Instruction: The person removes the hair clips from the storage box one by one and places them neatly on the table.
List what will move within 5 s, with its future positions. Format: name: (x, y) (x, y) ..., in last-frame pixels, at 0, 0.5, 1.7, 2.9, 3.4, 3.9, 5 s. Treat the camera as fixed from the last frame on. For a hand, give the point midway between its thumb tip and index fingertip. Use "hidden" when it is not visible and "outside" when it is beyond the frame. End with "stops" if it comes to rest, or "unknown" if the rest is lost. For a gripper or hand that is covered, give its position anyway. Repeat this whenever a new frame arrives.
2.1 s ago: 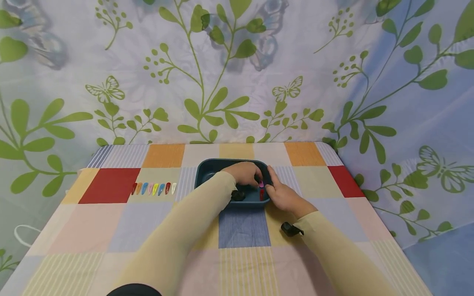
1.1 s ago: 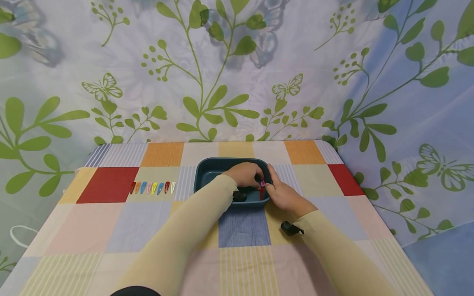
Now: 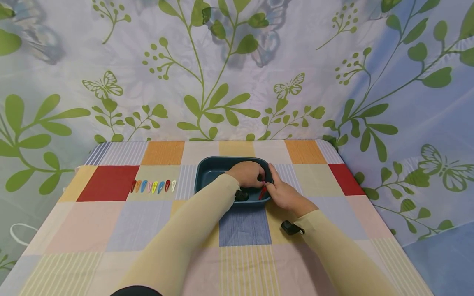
pink hair clip: (264, 183) hidden (264, 170) (264, 166) (262, 165) (250, 149) (182, 170)
left hand: (267, 185) (268, 184) (268, 175) (268, 172) (269, 168) (258, 151) (186, 172)

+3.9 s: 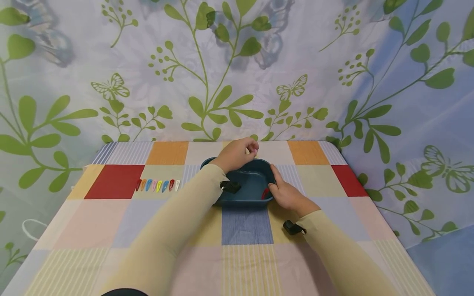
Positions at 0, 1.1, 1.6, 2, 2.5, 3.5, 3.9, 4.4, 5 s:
pink hair clip: (253, 150) (186, 170) (183, 178) (184, 179) (185, 178) (183, 182) stops
left hand: (260, 152) (190, 172) (187, 179) (190, 181) (191, 183) (186, 187) stops

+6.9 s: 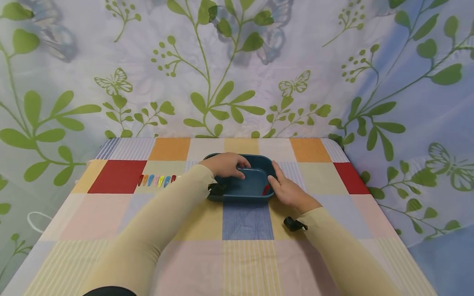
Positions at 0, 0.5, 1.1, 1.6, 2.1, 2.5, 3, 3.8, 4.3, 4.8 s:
red hair clip: (267, 189) (267, 189) (267, 189) (266, 190) (267, 189) (266, 190) (265, 189) (266, 185) (268, 180) (267, 175)
left hand: (250, 173) (265, 178) (270, 184) (271, 187) (271, 190) (270, 190) (270, 191) (270, 184) (268, 178) (268, 176)

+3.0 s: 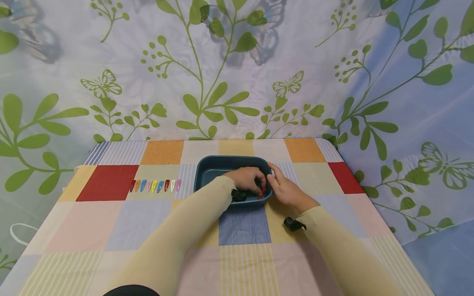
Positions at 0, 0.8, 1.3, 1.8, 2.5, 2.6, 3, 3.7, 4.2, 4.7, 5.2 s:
red hair clip: (261, 192) (262, 187) (263, 182) (262, 177) (262, 175) (262, 174) (255, 162) (209, 140) (185, 159) (182, 179) (181, 180)
left hand: (265, 193) (265, 186) (263, 180) (264, 178) (266, 178) (266, 176) (261, 164) (215, 143) (190, 162) (187, 182) (188, 184)

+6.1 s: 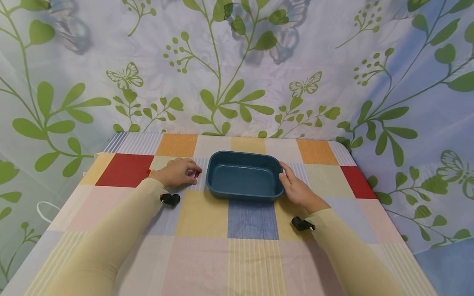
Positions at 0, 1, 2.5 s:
left hand: (203, 178) (200, 178) (160, 165)

